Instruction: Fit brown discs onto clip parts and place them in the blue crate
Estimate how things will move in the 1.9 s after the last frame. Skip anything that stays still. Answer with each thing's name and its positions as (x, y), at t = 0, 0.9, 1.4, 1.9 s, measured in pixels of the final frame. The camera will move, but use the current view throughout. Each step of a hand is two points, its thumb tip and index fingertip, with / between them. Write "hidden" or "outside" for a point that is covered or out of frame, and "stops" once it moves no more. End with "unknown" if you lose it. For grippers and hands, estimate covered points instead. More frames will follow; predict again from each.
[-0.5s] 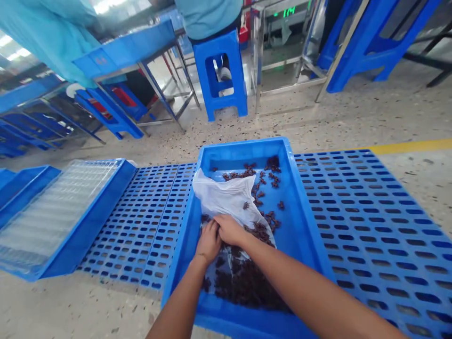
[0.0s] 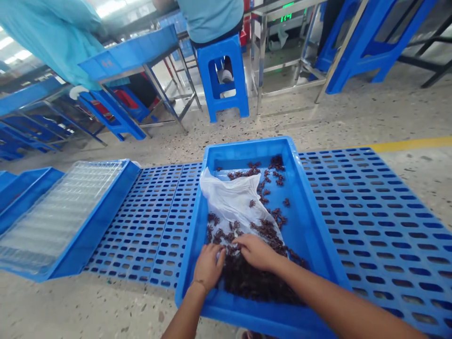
left hand: (226, 252)/(224, 249) (226, 263)/(221, 268) unknown
right hand: (233, 251)/(231, 244) (258, 267)/(260, 258) (245, 258)/(245, 256) (244, 257)/(243, 259)

